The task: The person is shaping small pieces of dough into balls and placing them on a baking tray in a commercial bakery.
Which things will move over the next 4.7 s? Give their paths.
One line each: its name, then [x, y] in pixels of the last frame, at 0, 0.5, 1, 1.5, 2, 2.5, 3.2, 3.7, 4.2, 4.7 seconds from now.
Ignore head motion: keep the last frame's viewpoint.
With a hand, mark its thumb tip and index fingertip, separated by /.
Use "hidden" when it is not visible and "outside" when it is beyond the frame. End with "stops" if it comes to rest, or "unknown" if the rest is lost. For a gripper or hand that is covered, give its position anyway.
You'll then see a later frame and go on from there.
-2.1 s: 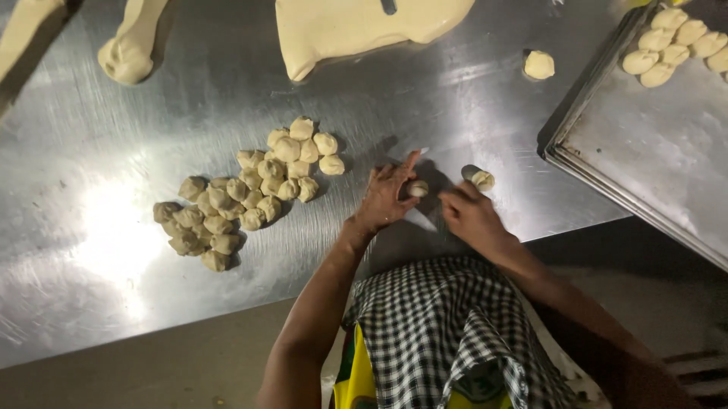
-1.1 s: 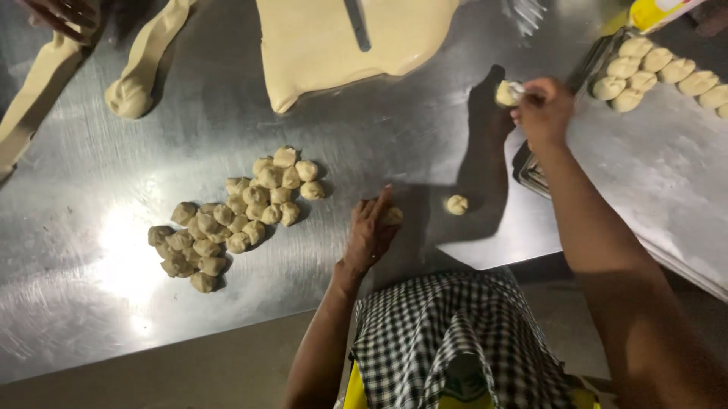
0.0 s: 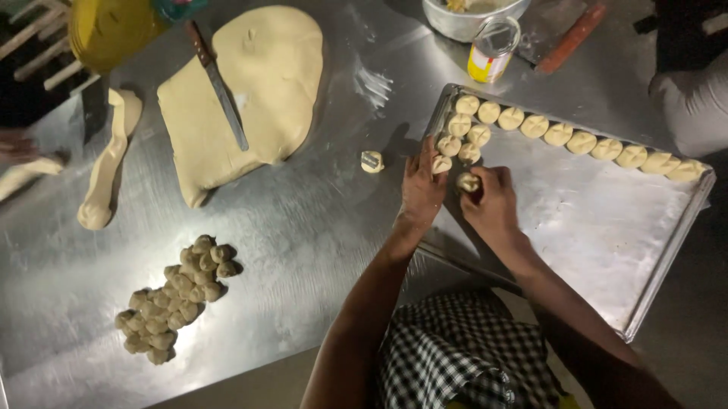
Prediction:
small dough ball: [468, 182] [463, 171] [415, 184] stops
left hand: [446, 172]/[430, 134] [421, 188]/[410, 156] [209, 244]/[191, 227] [297, 282]/[291, 262] [266, 280]/[263, 262] [276, 315]/[271, 302] [279, 311]/[272, 296] [280, 242]/[274, 232] [261, 265]/[255, 254] [269, 303]/[261, 288]
right hand: [465, 193]/[475, 171] [468, 188]/[481, 157] [395, 250]/[394, 235] [304, 286]/[304, 269] [335, 267]/[337, 244] [350, 303]/[342, 288] [340, 291]/[331, 275] [293, 231]/[295, 217] [331, 250]/[331, 234] [330, 287]/[323, 270]

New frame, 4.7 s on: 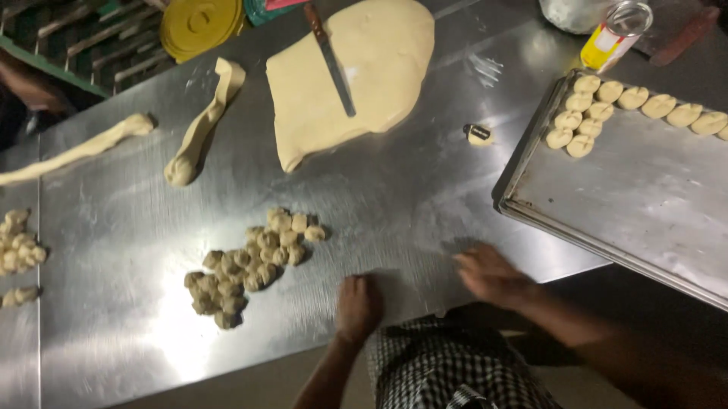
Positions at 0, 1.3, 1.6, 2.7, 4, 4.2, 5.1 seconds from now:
razor blade: [479, 132] [479, 132] [490, 140] [494, 246] [443, 261] [435, 263] [496, 131]
left hand: [378, 293]/[369, 278] [406, 263]/[395, 240] [465, 257]/[465, 233] [463, 260]/[451, 210] [407, 274]/[400, 229] [419, 279]/[387, 235] [400, 282]/[381, 241]
right hand: [461, 270]/[454, 252] [463, 224]/[463, 207] [491, 140]/[492, 130] [499, 249]/[494, 242] [417, 268]/[412, 260] [446, 271]/[441, 262] [502, 136]/[503, 129]

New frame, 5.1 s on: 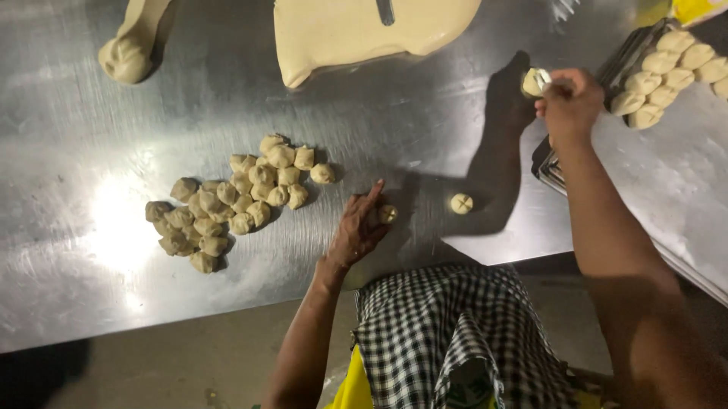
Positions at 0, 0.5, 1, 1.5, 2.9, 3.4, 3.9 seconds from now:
razor blade: [543, 78] [512, 82] stops
small dough ball: [387, 214] [421, 172] [593, 137] [587, 129] stops
small dough ball: [461, 203] [467, 204] [643, 149] [664, 142] [606, 144] stops
left hand: [389, 228]/[380, 180] [434, 182]/[426, 147] [591, 145]/[622, 97] [537, 146]/[548, 113] [338, 212]/[328, 200] [363, 218]/[355, 203] [414, 187]/[413, 184]
right hand: [547, 87]/[551, 78] [462, 225]/[458, 199] [609, 162]/[644, 144] [626, 160]/[663, 144] [459, 221]/[468, 212] [448, 205]/[453, 198] [416, 196]/[425, 204]

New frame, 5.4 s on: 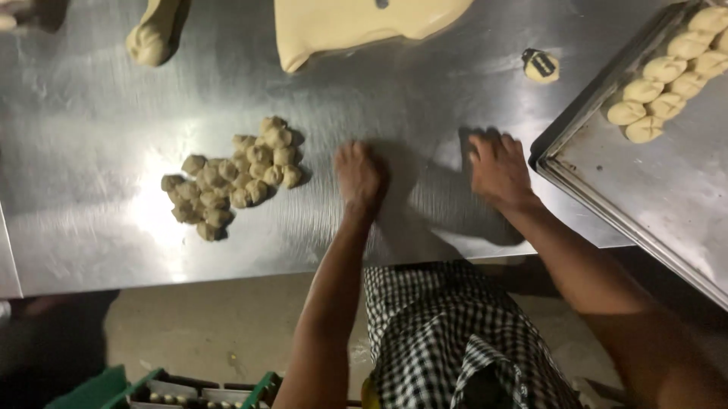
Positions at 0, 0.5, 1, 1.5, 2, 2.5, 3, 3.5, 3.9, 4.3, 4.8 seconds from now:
razor blade: [541, 64] [541, 64] [541, 64] [541, 64] [539, 55] [506, 134] [478, 173] [500, 187] [519, 199] [473, 201] [423, 203]
left hand: [370, 160]/[363, 146] [362, 221]/[350, 207] [388, 179]/[384, 166] [381, 166]/[374, 155] [447, 191]/[450, 156] [481, 182]/[476, 146] [488, 180]/[484, 132] [475, 188]/[480, 132] [460, 207]/[469, 141] [411, 203]/[417, 145] [409, 216]/[396, 157]
right hand: [475, 159]/[473, 141] [479, 218]/[472, 201] [432, 162]/[434, 146] [476, 143]/[493, 137] [543, 78]/[551, 65] [523, 123]/[519, 121] [496, 176]/[492, 168] [490, 180]/[488, 168] [522, 206]/[521, 196] [422, 191]/[417, 182] [426, 209]/[424, 197]

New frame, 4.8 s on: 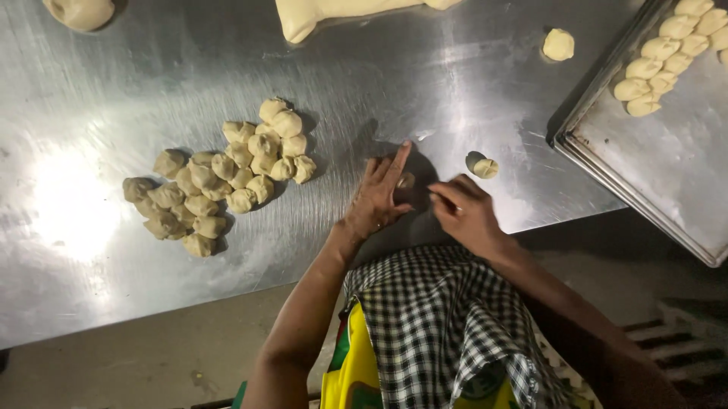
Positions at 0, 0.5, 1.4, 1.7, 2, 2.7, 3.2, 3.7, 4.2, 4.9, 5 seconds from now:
razor blade: [429, 191] [476, 124] [553, 16] stops
small dough ball: [405, 181] [405, 185] [556, 114] [612, 113] [622, 109] [619, 86] stops
small dough ball: [486, 168] [486, 168] [562, 166] [647, 128] [640, 123] [634, 105] stops
left hand: [412, 205]/[405, 141] [406, 201]/[402, 146] [540, 124]/[571, 77] [594, 123]/[637, 72] [605, 117]/[643, 70] [314, 127]/[288, 99] [330, 104]/[314, 78] [355, 206]/[357, 191] [382, 117]/[372, 107] [362, 112]/[356, 99] [387, 117]/[378, 104]
right hand: [435, 198]/[433, 185] [529, 144]/[527, 135] [537, 179]/[545, 151] [612, 137]/[650, 121] [608, 135]/[645, 125] [651, 127]/[659, 124] [472, 185]/[472, 171] [498, 212]/[504, 198] [444, 122]/[455, 108] [453, 98]/[466, 84] [441, 100]/[450, 89]

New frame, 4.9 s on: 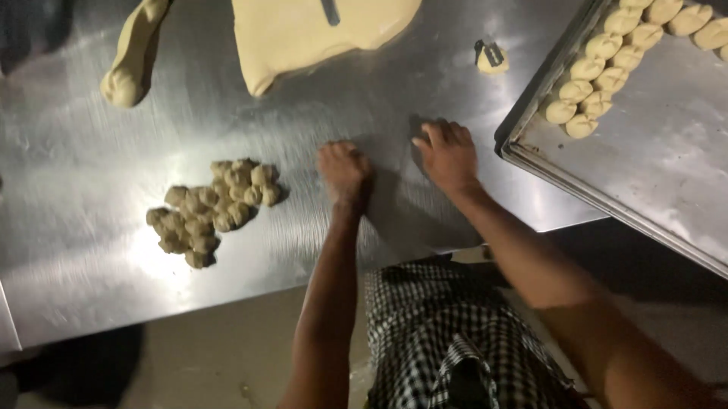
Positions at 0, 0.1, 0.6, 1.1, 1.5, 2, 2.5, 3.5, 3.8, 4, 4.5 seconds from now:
razor blade: [493, 55] [493, 55] [493, 55] [493, 55] [493, 55] [493, 55] [493, 55] [465, 175] [464, 185] [494, 189] [478, 207]
small dough ball: hidden hidden hidden hidden hidden hidden [451, 175] [452, 180] [456, 185] [449, 190] [447, 194]
left hand: [352, 164]/[346, 155] [369, 166]/[361, 157] [339, 196]/[329, 181] [351, 236]/[345, 224] [385, 159]/[378, 150] [358, 187]/[353, 180] [391, 202]/[386, 190] [456, 184]/[457, 144] [463, 190]/[461, 140] [465, 204]/[456, 145] [449, 208]/[452, 148]
right hand: [418, 144]/[427, 131] [408, 148]/[414, 138] [444, 176]/[445, 160] [454, 224]/[449, 210] [448, 133]/[458, 124] [462, 165]/[465, 149] [475, 139]/[477, 120] [472, 181]/[468, 173] [478, 188]/[475, 178] [500, 194]/[498, 183] [487, 212]/[482, 200]

